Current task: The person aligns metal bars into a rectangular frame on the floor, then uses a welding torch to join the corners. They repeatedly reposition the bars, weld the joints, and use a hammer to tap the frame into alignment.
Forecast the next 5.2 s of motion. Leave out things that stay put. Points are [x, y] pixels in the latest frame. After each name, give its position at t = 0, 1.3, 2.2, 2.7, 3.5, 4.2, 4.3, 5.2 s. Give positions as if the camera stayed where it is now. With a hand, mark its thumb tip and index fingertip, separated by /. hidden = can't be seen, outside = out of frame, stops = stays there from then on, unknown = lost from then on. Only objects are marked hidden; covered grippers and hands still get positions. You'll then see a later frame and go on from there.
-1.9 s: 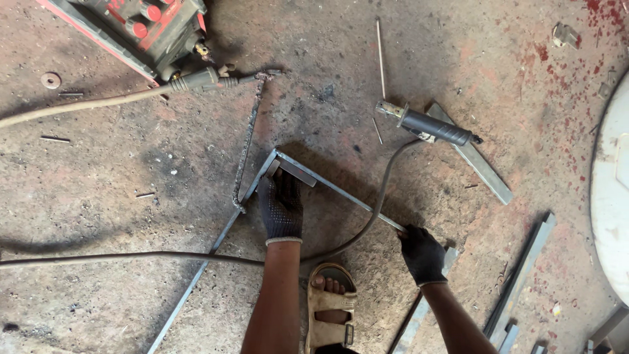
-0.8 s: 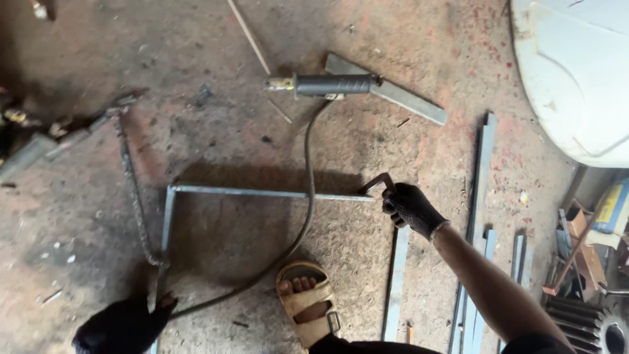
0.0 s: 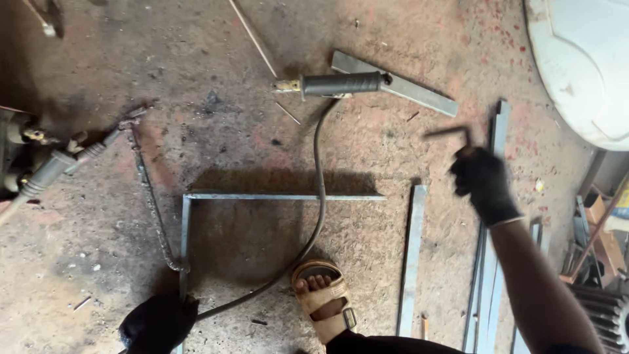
L-shaped metal bar frame: [187, 197] [170, 209] [177, 204] [176, 203] [182, 196] [178, 207] [178, 207] [172, 215]
small metal try square: [460, 132] [285, 212] [209, 209] [204, 207] [205, 205] [346, 200] [378, 193] [388, 181]
left hand: [196, 298]/[183, 310] [272, 232]/[279, 231] [193, 236]/[197, 223] [183, 232]/[188, 220] [184, 230]/[190, 217] [329, 220]/[321, 207] [322, 216]/[298, 200] [317, 207]/[302, 177]
right hand: [466, 151]/[457, 159] [302, 221]/[302, 236] [279, 216]/[282, 212] [290, 225]/[292, 219] [298, 234]/[299, 225] [354, 216]/[345, 215] [381, 208]/[375, 204] [393, 205]/[395, 211]

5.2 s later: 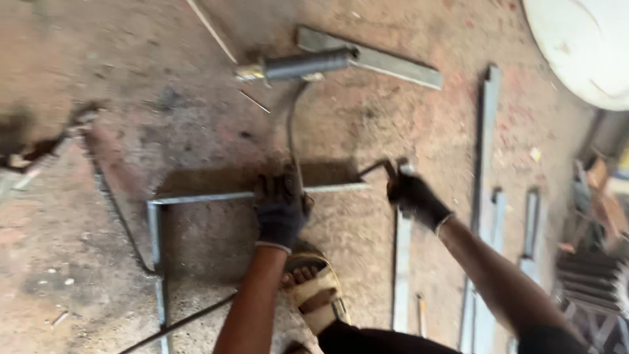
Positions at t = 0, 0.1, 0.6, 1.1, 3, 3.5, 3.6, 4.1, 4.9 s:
L-shaped metal bar frame: [153, 204] [151, 211] [142, 192] [127, 189] [117, 202] [121, 195] [109, 210] [104, 203] [75, 283]
small metal try square: [383, 164] [402, 154] [422, 200] [416, 215] [248, 44] [168, 124] [152, 141] [168, 118] [237, 153]
left hand: [305, 193]/[288, 163] [303, 199]/[284, 169] [324, 186]/[332, 164] [344, 175]/[337, 173] outside outside outside outside [90, 202]/outside
right hand: [388, 191]/[390, 197] [401, 178]/[403, 182] [429, 220]/[424, 226] [423, 235]/[419, 242] [264, 77]/[252, 80] [203, 166]/[213, 167] [186, 153]/[195, 161] [181, 126]/[190, 143] [258, 168]/[268, 176]

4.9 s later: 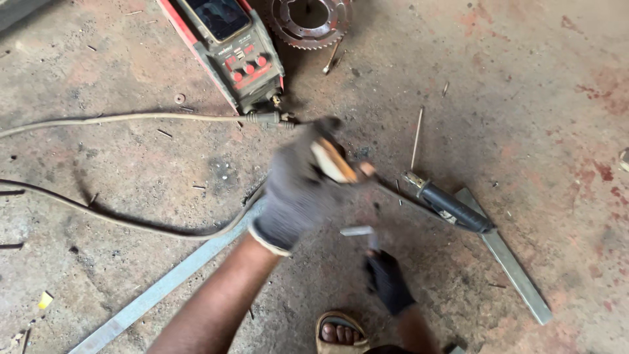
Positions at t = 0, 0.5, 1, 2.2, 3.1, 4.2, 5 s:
L-shaped metal bar frame: [258, 206] [302, 186] [311, 188] [314, 178] [264, 200] [299, 172] [312, 170]
small metal try square: [367, 232] [494, 281] [449, 247] hidden hidden [438, 264] [404, 201]
left hand: [374, 170]/[343, 129] [429, 314]/[423, 309] [373, 255]/[372, 248] [405, 285]/[399, 244] [308, 113]/[328, 121] [419, 323]/[415, 304] [163, 313]/[161, 289]
right hand: [370, 253]/[371, 265] [496, 311]/[488, 320] [449, 273]/[444, 281] [460, 287]/[448, 287] [296, 228]/[300, 237] [444, 284]/[442, 293] [395, 276]/[400, 264]

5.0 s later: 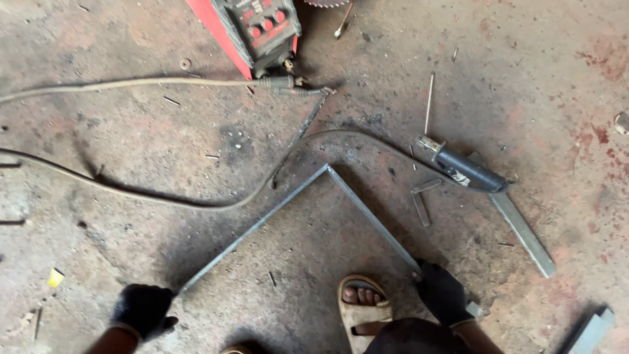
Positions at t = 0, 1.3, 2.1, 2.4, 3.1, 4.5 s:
small metal try square: [420, 195] [420, 195] [420, 195] [420, 195] [389, 204] [334, 178]
hooked rebar grounding rod: [306, 128] [299, 130] [308, 144] [316, 148] stops
left hand: [176, 321]/[172, 295] [293, 193]/[263, 163] [295, 179]/[283, 176] [308, 176]/[285, 144] [378, 210]/[380, 204] [311, 179]/[321, 175]
right hand: [414, 274]/[418, 261] [405, 270]/[411, 267] [411, 273]/[419, 273] [418, 251]/[425, 242] [400, 221]/[391, 221] [369, 199]/[371, 198]

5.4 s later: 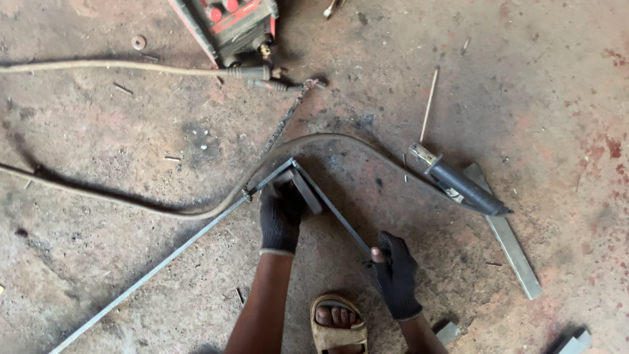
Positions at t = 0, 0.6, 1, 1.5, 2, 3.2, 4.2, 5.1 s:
L-shaped metal bar frame: [292, 161] [315, 161] [307, 168] [316, 169] [312, 169] [299, 171] [299, 161] [297, 147]
small metal try square: [301, 185] [452, 264] [446, 257] [449, 300] hidden [521, 292] [454, 269] [425, 250]
welding electrode holder with cable: [459, 184] [459, 184] [459, 184] [459, 184] [459, 184] [459, 184] [459, 184] [466, 145]
left hand: [281, 184]/[289, 179] [382, 263]/[388, 238] [380, 254]/[384, 246] [386, 263]/[392, 245] [383, 258]/[386, 246] [373, 270]/[372, 255] [369, 271]/[371, 244] [369, 255]/[368, 232]
right hand: [377, 248]/[381, 234] [461, 296]/[454, 289] [464, 275]/[453, 278] [447, 332]/[439, 346] [475, 337]/[465, 347] [504, 321]/[493, 327] [460, 296]/[453, 306] [468, 163]/[488, 137]

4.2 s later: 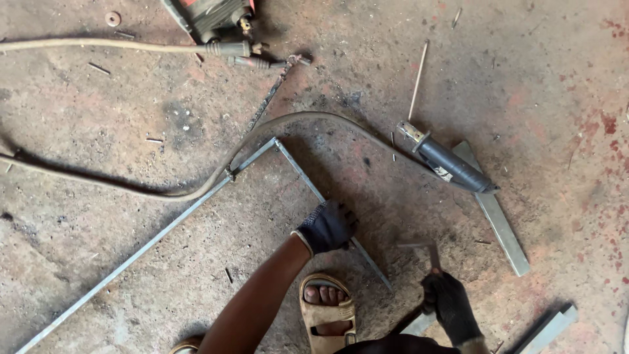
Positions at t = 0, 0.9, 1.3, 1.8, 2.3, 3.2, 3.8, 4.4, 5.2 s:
L-shaped metal bar frame: [276, 141] [275, 125] [280, 117] [281, 114] [281, 116] [285, 115] [285, 122] [287, 122] [278, 123]
small metal try square: [429, 248] [405, 222] stops
welding electrode holder with cable: [447, 161] [443, 127] [434, 192] [397, 195] [388, 193] [389, 195] [385, 197] [383, 198] [449, 143]
left hand: [346, 250]/[348, 224] [346, 234]/[345, 212] [346, 228]/[347, 208] [347, 227]/[346, 205] [351, 220]/[352, 208] [349, 219]/[347, 201] [352, 217]/[349, 204] [353, 217]/[359, 201] [345, 228]/[341, 214]
right hand: [434, 273]/[427, 282] [443, 143]/[462, 117] [428, 215]/[428, 191] [392, 218]/[396, 193] [387, 219]/[388, 190] [386, 218]/[389, 192] [387, 224]/[389, 189] [389, 224]/[389, 194] [433, 176]/[439, 170]

